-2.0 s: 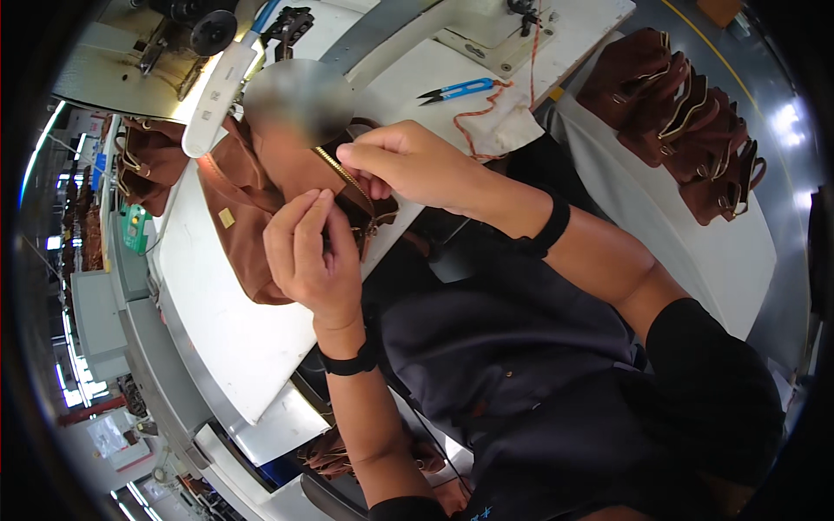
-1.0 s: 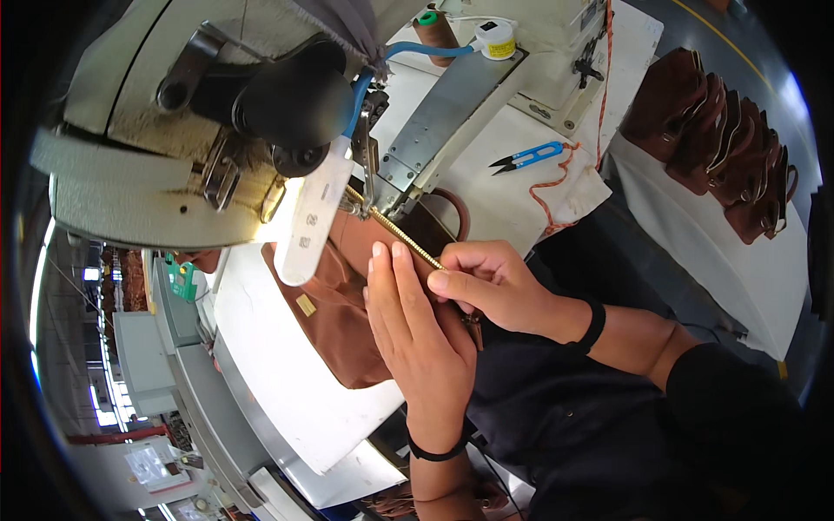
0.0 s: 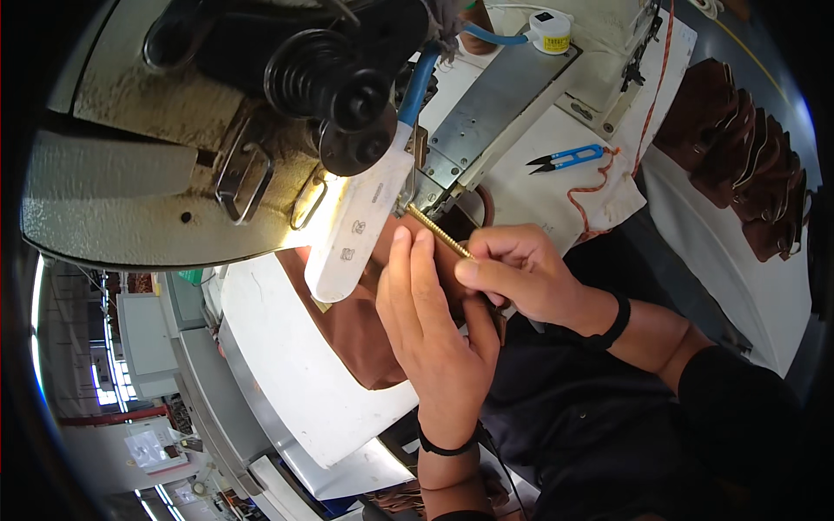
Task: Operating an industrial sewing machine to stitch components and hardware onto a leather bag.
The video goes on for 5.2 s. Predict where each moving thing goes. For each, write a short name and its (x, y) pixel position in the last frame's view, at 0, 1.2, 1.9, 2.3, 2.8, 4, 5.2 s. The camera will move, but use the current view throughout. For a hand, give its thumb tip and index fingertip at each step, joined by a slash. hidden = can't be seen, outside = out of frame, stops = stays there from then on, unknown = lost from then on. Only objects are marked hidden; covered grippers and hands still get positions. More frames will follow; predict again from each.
brown leather bag with gold zipper: (367, 306) (348, 275) (340, 281) (324, 281) (330, 283) (329, 279) (320, 275)
left hand: (457, 285)/(421, 234) (403, 256)/(398, 233) (417, 260)/(411, 233) (409, 248)/(400, 224) (399, 241)/(393, 219) (395, 251)/(392, 232) (397, 240)/(391, 220)
right hand: (458, 270)/(488, 289) (427, 219)/(436, 243) (426, 233)/(423, 241) (416, 219)/(414, 231) (420, 212)/(425, 241) unknown

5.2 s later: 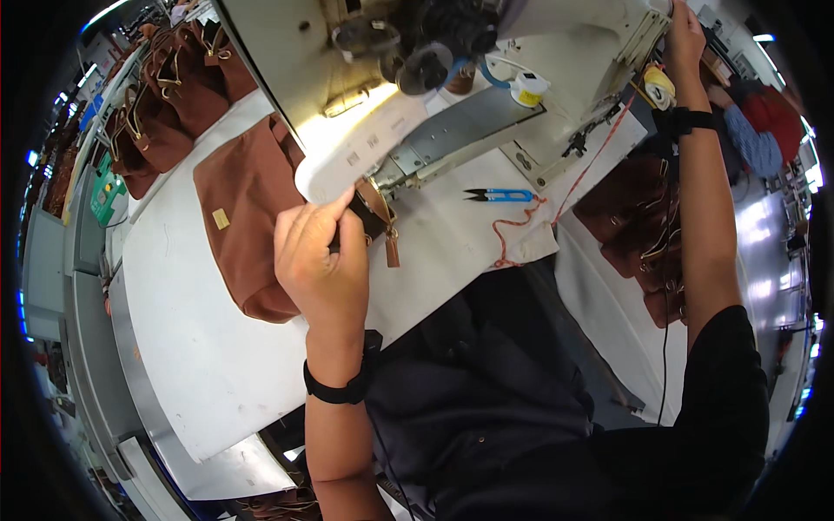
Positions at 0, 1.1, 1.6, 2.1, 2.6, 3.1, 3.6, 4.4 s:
brown leather bag with gold zipper: (261, 219) (273, 218) (269, 219) (271, 220) (272, 218) (265, 203) (252, 205) (292, 235)
sewing machine handwheel: (666, 18) (665, 41) (663, 40) (664, 40) (664, 35) (657, 14) (632, 1) (673, 7)
left hand: (343, 211)/(349, 188) (341, 203)/(350, 179) (339, 200)/(348, 178) (340, 202)/(348, 180) (341, 201)/(349, 177) (348, 213)/(349, 214) (341, 209)/(346, 189) (364, 149)/(371, 132)
right hand: outside (684, 2)/(672, 8) (684, 1)/(672, 6) outside/(673, 4) (681, 8)/(674, 2) (677, 3)/(659, 7) (658, 3)/(644, 9) (374, 252)/(382, 209)

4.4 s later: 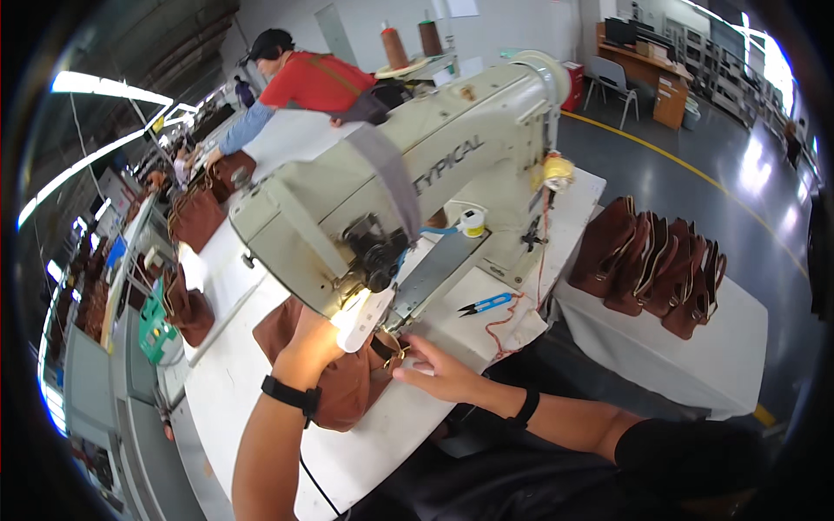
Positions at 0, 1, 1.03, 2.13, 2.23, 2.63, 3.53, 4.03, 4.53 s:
brown leather bag with gold zipper: (336, 371) (388, 414) (389, 414) (428, 410) (429, 410) (435, 404) (423, 409) (428, 408) (433, 405)
left hand: (369, 304)/(371, 290) (371, 334)/(363, 332) (371, 334)/(362, 334) (357, 334)/(364, 339) (357, 334)/(365, 340) (357, 334)/(367, 339) (351, 339)/(360, 342) (346, 345)/(352, 348) (349, 343)/(353, 344)
right hand: (398, 372)/(399, 339) (396, 306)/(389, 310) (396, 302)/(387, 310) (391, 296)/(404, 290) (383, 297)/(394, 292) (388, 301)/(385, 292) (430, 353)/(418, 359) (427, 355)/(415, 357) (431, 348)/(421, 348)

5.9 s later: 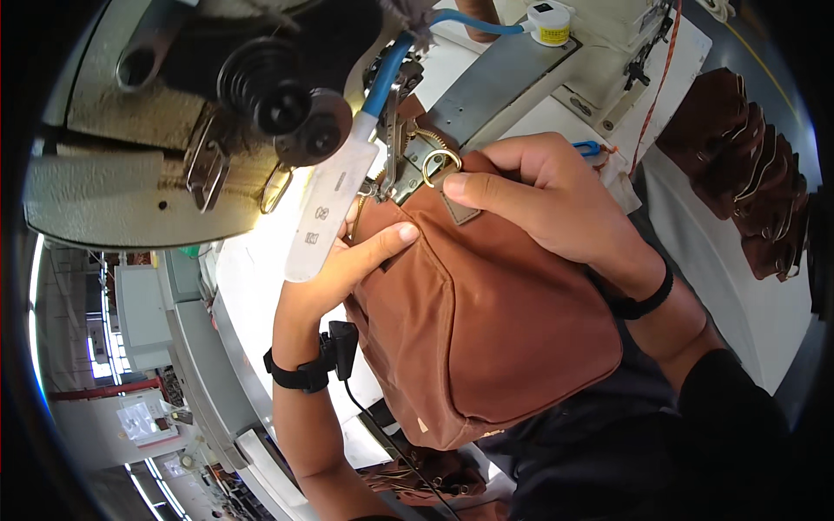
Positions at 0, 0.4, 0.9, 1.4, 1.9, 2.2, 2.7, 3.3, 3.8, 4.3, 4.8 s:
brown leather bag with gold zipper: (476, 306) (476, 300) (469, 291) (459, 290) (459, 297) (466, 294) (463, 299) (454, 305) (474, 302) (468, 297) (465, 292)
left hand: (401, 225)/(380, 230) (406, 221)/(385, 229) (401, 209)/(357, 235) (410, 208)/(396, 168) (403, 205)/(372, 217) (395, 206)/(365, 220) (407, 212)/(382, 221) (408, 213)/(391, 206) (404, 207)/(366, 233) (397, 203)/(371, 222) (391, 211)/(382, 199)
right hand: (450, 184)/(466, 210) (442, 163)/(445, 193) (441, 143)/(438, 174) (489, 110)/(486, 121) (422, 133)/(453, 183) (409, 133)/(438, 202) (407, 195)/(420, 126) (410, 177)/(430, 134) (412, 177)/(441, 132) (406, 178)/(437, 125) (412, 175)/(432, 132)

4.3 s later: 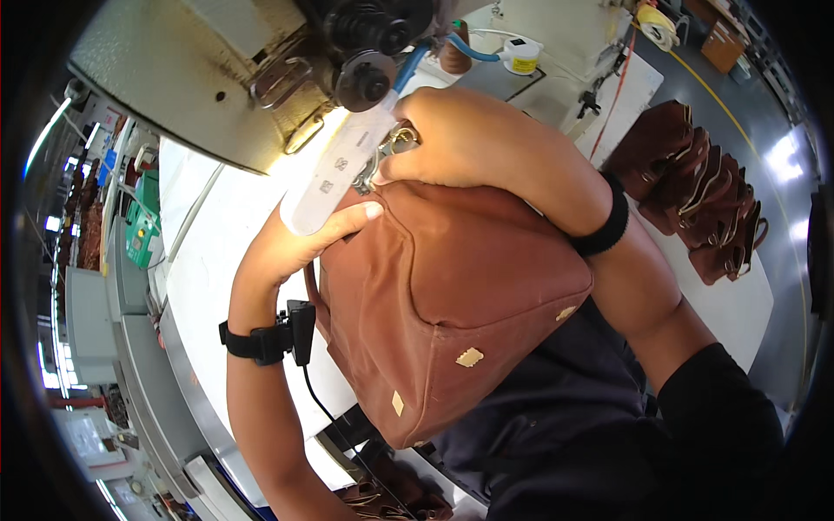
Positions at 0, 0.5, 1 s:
brown leather bag with gold zipper: (437, 297) (432, 294) (331, 290)
left hand: (372, 204)/(345, 222) (365, 212)/(353, 205) (256, 255)/(238, 223)
right hand: (385, 178)/(413, 137) (389, 177)/(409, 142) (391, 256)/(388, 247)

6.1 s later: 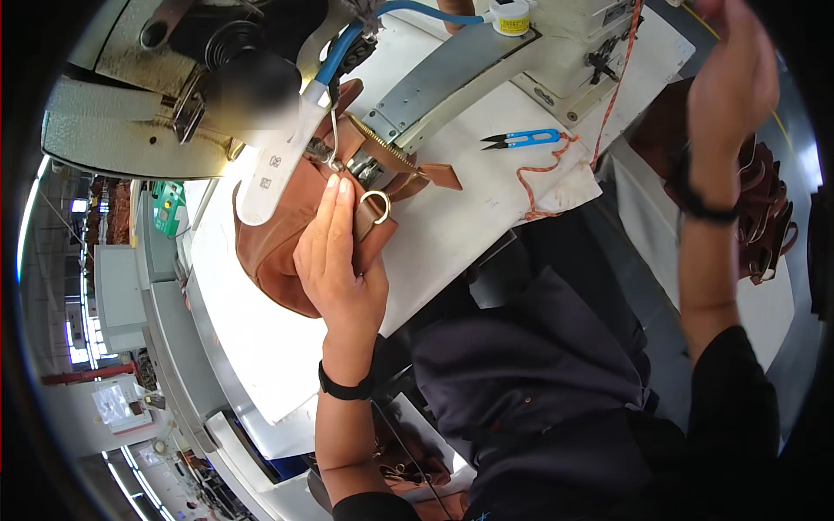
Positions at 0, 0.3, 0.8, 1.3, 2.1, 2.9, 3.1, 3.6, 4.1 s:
brown leather bag with gold zipper: (302, 234) (301, 229) (297, 232) (320, 211) (301, 240) (297, 236) (298, 236) (311, 244) (312, 236)
left hand: (375, 226)/(346, 184) (379, 220)/(349, 178) (380, 230)/(351, 186) (370, 250)/(344, 207) (392, 247)/(363, 209) (387, 220)/(377, 216) (377, 221)/(364, 219) (368, 228)/(341, 209) (377, 227)/(351, 213)
right hand: (724, 23)/(704, 14) (361, 144)/(373, 132) (442, 178)/(437, 160) (400, 234)/(381, 215) (399, 240)/(399, 225) (408, 211)/(404, 203) (393, 223)/(385, 210) (392, 222)/(367, 212) (396, 214)/(374, 210)

